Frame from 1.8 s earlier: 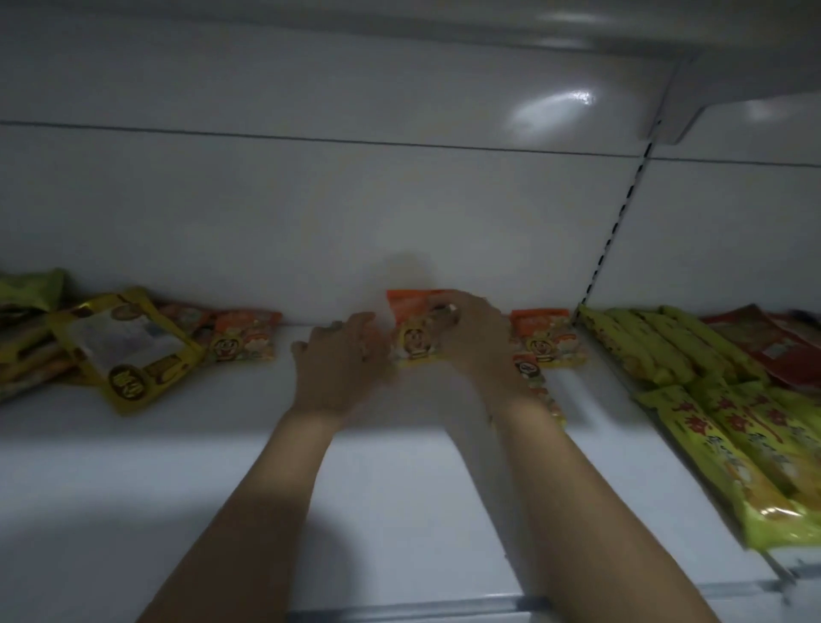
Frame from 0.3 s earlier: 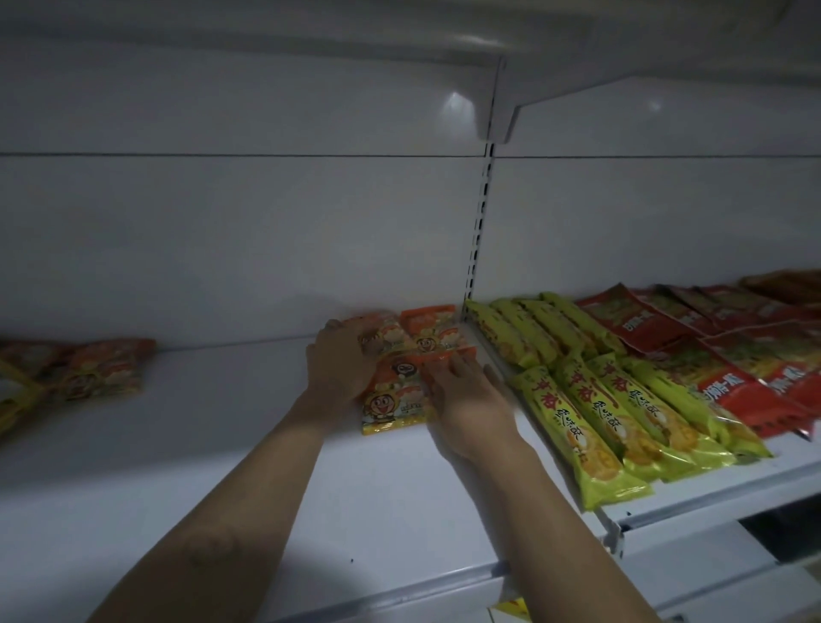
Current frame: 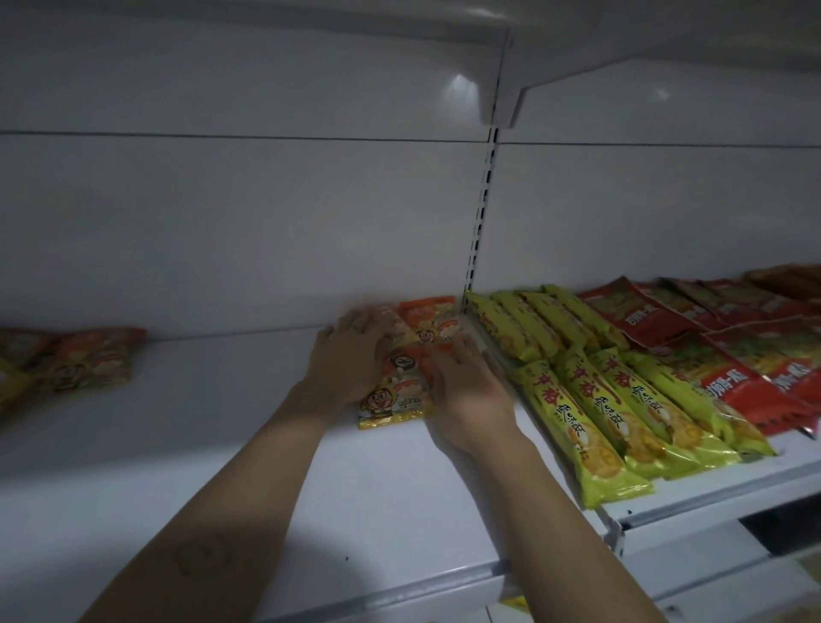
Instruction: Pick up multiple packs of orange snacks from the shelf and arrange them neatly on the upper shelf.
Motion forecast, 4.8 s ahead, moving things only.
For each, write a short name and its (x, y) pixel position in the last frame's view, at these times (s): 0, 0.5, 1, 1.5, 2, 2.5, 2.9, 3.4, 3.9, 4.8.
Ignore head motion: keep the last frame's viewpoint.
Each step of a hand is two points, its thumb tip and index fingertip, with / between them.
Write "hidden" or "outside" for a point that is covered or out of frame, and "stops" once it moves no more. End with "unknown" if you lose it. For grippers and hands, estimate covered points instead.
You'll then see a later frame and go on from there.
small orange snack pack: (92, 358) (92, 358) (92, 358) (92, 358) (83, 355) (104, 359) (117, 361) (133, 355) (173, 385) (281, 320)
small orange snack pack: (23, 347) (23, 347) (23, 347) (23, 347) (23, 347) (23, 347) (32, 365) (47, 346) (97, 382) (215, 318)
yellow pouch with white label: (9, 385) (9, 385) (9, 385) (9, 385) outside outside outside outside stops
left hand: (386, 334)/(391, 308) (386, 334)/(392, 308) (271, 371)/(252, 327) outside outside outside outside (16, 363)/(34, 336) (45, 389)/(43, 337) (188, 326)/(197, 310)
right hand: (427, 377)/(427, 368) (427, 365)/(421, 348) (294, 353)/(307, 292) (49, 454)/(66, 391) (15, 402)/(20, 387) (47, 378)/(82, 348) (83, 373)/(113, 346) (96, 348)/(105, 356) (118, 377)/(158, 376) (254, 331)/(224, 319)

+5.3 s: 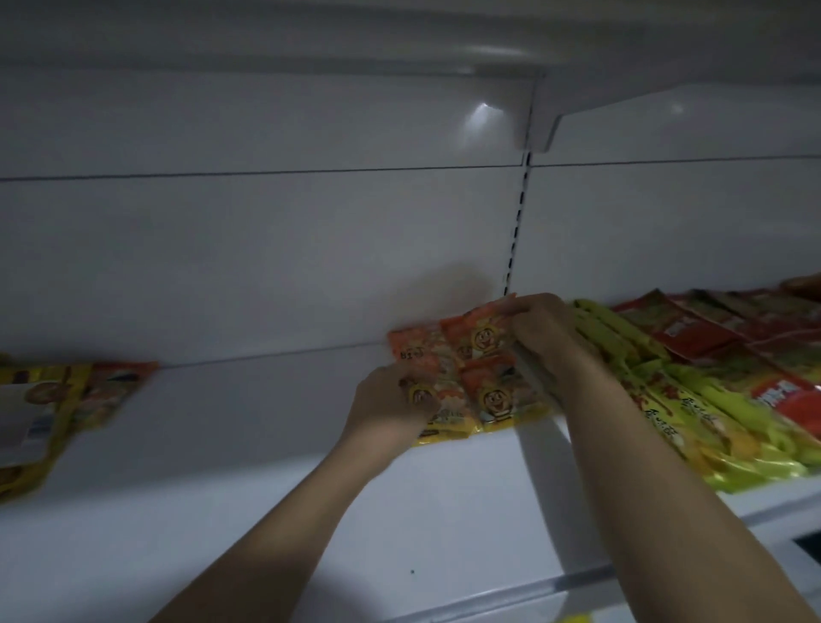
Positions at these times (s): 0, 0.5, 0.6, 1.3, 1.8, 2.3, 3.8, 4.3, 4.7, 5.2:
small orange snack pack: (481, 335) (468, 335) (464, 338) (472, 334) stops
small orange snack pack: (112, 392) (112, 392) (112, 392) (112, 392) (112, 392) (115, 398) (59, 430) (87, 425) (73, 412) (336, 373)
small orange snack pack: outside outside outside outside outside outside outside outside outside (232, 415)
yellow pouch with white label: (28, 424) (28, 424) (28, 424) (28, 424) (28, 424) (31, 427) (72, 437) stops
left hand: (434, 401)/(440, 380) (439, 397)/(437, 365) (441, 411)/(432, 400) (373, 390)/(351, 348) (50, 452)/(50, 428) outside/(4, 479) outside outside outside (223, 418)/(231, 389)
right hand: (518, 323)/(495, 317) (479, 325)/(464, 300) (473, 335)/(463, 323) (374, 336)/(365, 291) (115, 417)/(128, 371) (65, 417)/(88, 376) (28, 429)/(34, 410) (64, 425)/(44, 407) (53, 418)/(11, 402) (328, 382)/(320, 353)

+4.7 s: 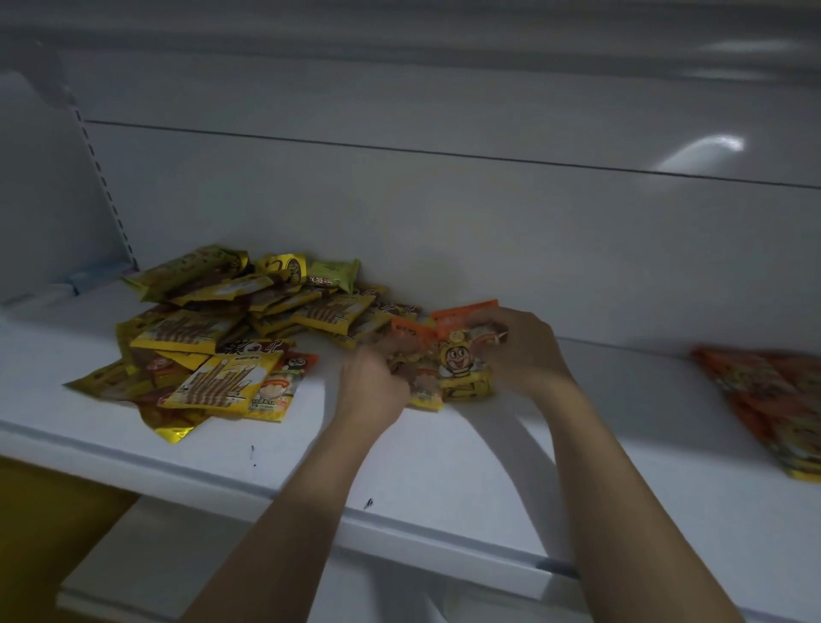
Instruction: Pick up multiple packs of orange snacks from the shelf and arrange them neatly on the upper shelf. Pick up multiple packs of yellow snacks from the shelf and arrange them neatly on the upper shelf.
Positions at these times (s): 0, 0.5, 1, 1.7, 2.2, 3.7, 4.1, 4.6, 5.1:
small orange snack pack: (467, 343) (725, 378) outside outside hidden hidden hidden outside outside
small orange snack pack: (418, 365) (648, 384) outside outside outside outside outside outside outside
small orange snack pack: (278, 387) (278, 387) hidden hidden hidden (283, 378) (396, 367) (694, 409) outside
yellow biscuit stick pack: (224, 379) hidden hidden hidden hidden (237, 360) (241, 371) stops
left hand: (406, 365)/(420, 342) (639, 386)/(653, 363) outside outside outside (250, 405)/(244, 371) (371, 387)/(362, 354) (708, 445)/(722, 384) outside
right hand: (480, 344)/(461, 324) (749, 384)/(740, 354) outside outside outside (291, 382)/(294, 352) (407, 372)/(404, 340) (737, 406)/(732, 377) outside

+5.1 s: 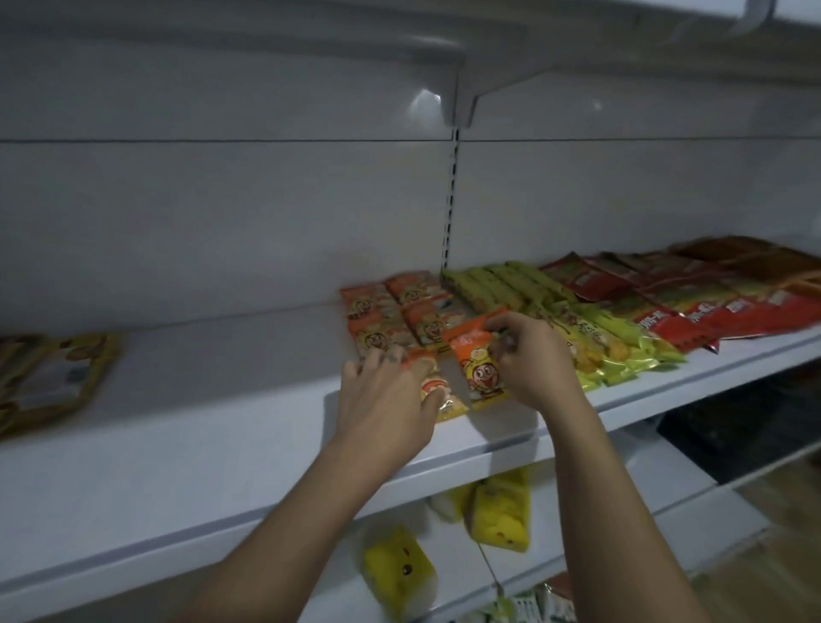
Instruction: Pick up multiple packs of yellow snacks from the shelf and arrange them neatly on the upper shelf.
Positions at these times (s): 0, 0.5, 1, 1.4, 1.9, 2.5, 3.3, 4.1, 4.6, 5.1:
small orange snack pack: (430, 387) (423, 389) (393, 388) stops
small orange snack pack: (485, 360) (469, 371) (483, 373) stops
yellow biscuit stick pack: outside outside outside outside outside outside outside (206, 339) (252, 339) (248, 334)
yellow biscuit stick pack: outside outside outside outside outside outside outside (295, 341) (304, 328) (309, 327)
left hand: (445, 378)/(435, 355) (443, 390)/(430, 373) (360, 385)/(361, 365) (106, 415)/(102, 379) outside outside outside (197, 353)/(207, 325) (234, 352)/(234, 344) (257, 350)/(258, 345)
right hand: (504, 346)/(483, 325) (463, 373)/(452, 363) (361, 368)/(358, 328) (124, 406)/(124, 358) outside outside outside (303, 345)/(314, 310) (313, 358)/(306, 365) (289, 339)/(315, 331)

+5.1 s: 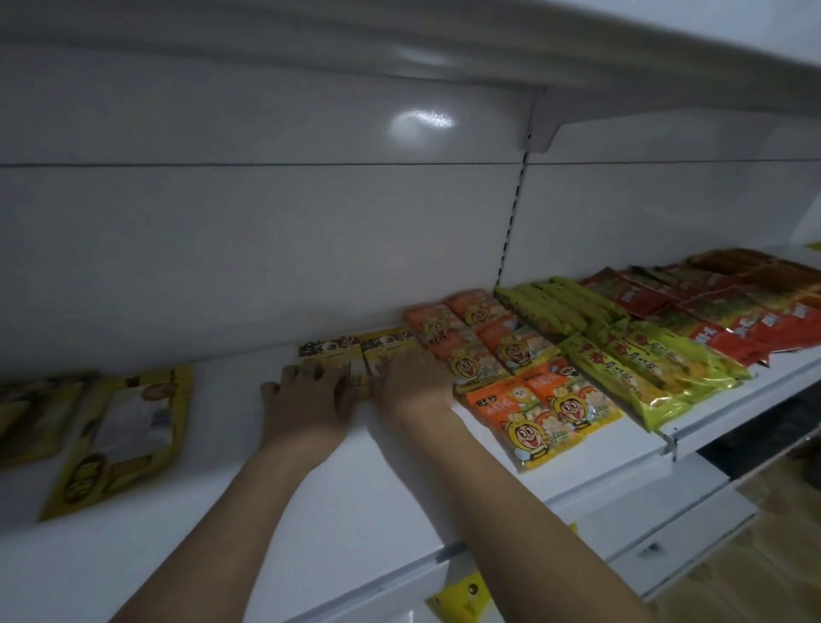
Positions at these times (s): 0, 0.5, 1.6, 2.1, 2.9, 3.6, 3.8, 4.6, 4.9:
yellow biscuit stick pack: outside outside outside outside (81, 376) (108, 406) (106, 401) (199, 371) (332, 389)
yellow biscuit stick pack: (49, 417) (49, 417) (49, 417) (49, 417) (27, 418) (19, 420) (13, 425) (98, 394) (254, 411)
left hand: (351, 382)/(342, 374) (347, 381)/(335, 366) outside outside outside/(20, 416) outside/(6, 431) outside outside/(21, 427) (194, 448)/(231, 413)
right hand: (378, 368)/(395, 358) (375, 363)/(379, 351) (51, 439)/(77, 394) outside (103, 374)/(100, 377) (112, 423)/(111, 414) (112, 431)/(96, 417) (229, 388)/(222, 390) (378, 417)/(364, 429)

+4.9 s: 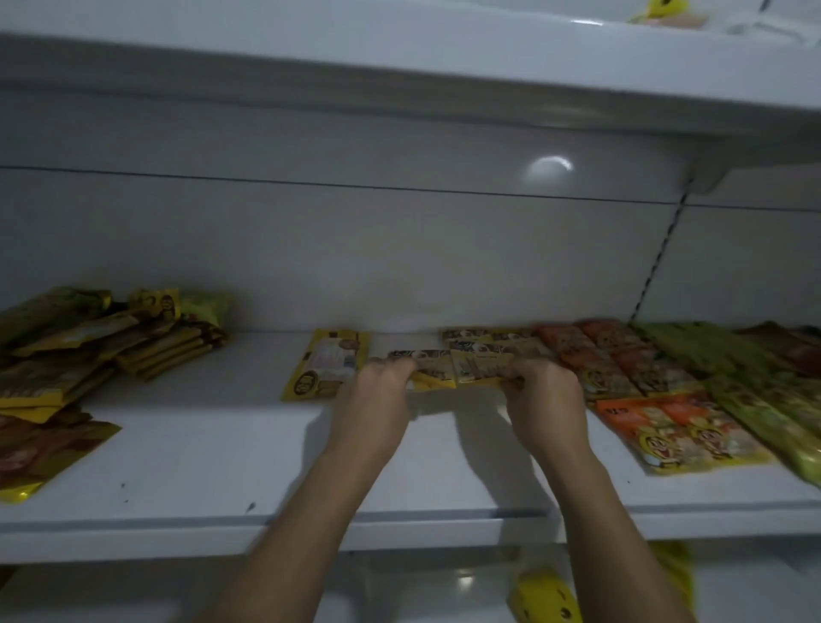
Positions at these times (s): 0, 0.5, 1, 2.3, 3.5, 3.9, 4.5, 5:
yellow biscuit stick pack: (484, 365) (531, 407) (551, 404) (562, 388) hidden hidden hidden (552, 402)
yellow biscuit stick pack: (423, 369) (462, 407) (471, 411) (489, 398) hidden hidden hidden (489, 404)
yellow biscuit stick pack: (35, 382) hidden hidden hidden (42, 382) (54, 387) (78, 362) (314, 332)
yellow biscuit stick pack: (160, 347) (160, 347) (160, 347) (160, 347) (170, 340) (179, 345) (183, 330) (382, 315)
left hand: (391, 378)/(415, 362) (486, 431)/(478, 424) (481, 421)/(482, 404) (505, 415)/(494, 392) (14, 408)/(13, 380) (30, 401)/(37, 369) (37, 368)/(47, 360) (296, 343)/(314, 331)
right hand: (521, 392)/(511, 397) (551, 443)/(541, 421) (524, 423)/(519, 427) (525, 416)/(524, 391) (102, 362)/(143, 341) (110, 360)/(164, 331) (192, 319)/(182, 313) (413, 332)/(401, 318)

